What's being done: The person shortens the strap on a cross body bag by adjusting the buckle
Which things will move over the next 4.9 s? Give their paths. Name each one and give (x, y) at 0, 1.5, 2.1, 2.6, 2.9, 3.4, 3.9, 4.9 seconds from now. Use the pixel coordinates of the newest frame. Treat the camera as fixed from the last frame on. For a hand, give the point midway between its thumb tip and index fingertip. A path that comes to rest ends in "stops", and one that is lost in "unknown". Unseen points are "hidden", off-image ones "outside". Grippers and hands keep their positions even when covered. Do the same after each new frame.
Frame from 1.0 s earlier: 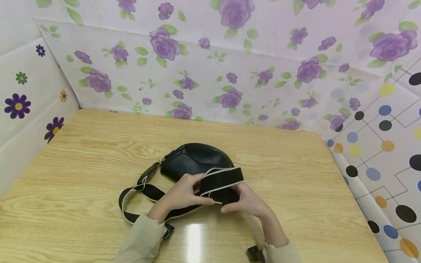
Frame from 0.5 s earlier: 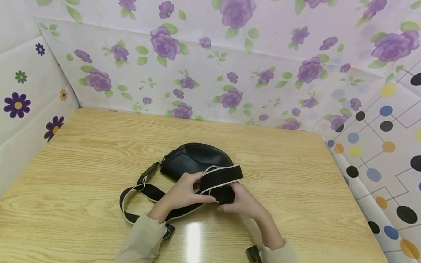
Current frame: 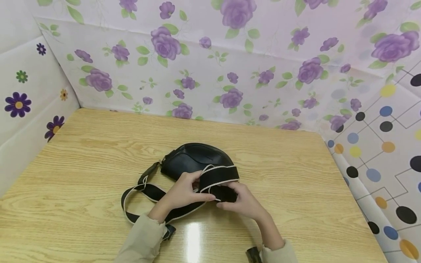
right hand: (213, 194) (218, 184) (216, 184) (217, 189) (215, 188) (215, 185) (218, 188) (213, 184)

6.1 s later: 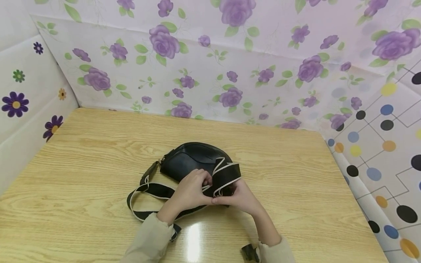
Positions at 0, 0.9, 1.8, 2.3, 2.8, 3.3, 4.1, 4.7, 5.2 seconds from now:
left hand: (212, 192) (209, 185) (212, 184) (209, 184) (205, 184) (205, 185) (213, 186) stops

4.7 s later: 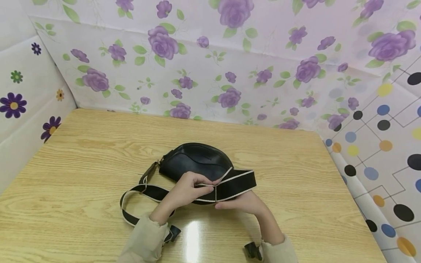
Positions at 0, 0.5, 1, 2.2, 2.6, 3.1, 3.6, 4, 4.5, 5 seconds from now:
left hand: (212, 186) (211, 184) (206, 185) (192, 183) (200, 186) (214, 186) (218, 186) (217, 185) (213, 186) (208, 187)

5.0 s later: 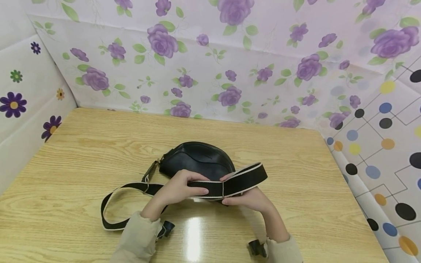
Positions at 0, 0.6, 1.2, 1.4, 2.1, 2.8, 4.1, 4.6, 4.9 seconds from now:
left hand: (208, 186) (199, 185) (196, 185) (193, 185) (192, 187) (205, 186) (215, 185) (212, 185) (209, 185)

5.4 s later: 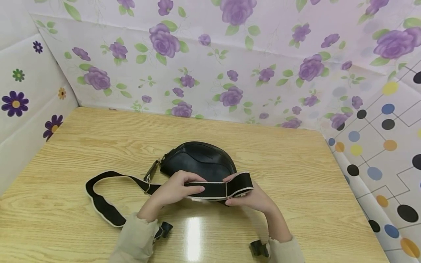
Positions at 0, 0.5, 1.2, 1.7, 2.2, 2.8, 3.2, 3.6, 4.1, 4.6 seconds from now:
left hand: (204, 185) (197, 185) (188, 185) (190, 185) (208, 189) (219, 184) (219, 182) (218, 182) (213, 182) (209, 182)

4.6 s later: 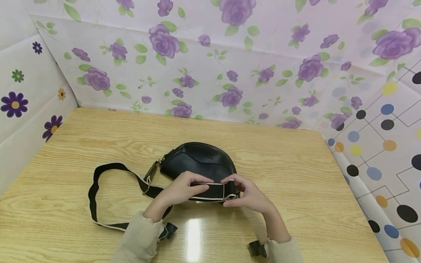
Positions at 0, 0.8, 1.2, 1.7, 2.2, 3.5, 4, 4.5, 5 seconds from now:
left hand: (209, 183) (203, 183) (203, 184) (201, 184) (197, 182) (194, 185) (193, 185) (184, 190) (176, 206)
right hand: (220, 192) (220, 191) (220, 192) (220, 192) (222, 192) (222, 193) (222, 193) (224, 198) (227, 208)

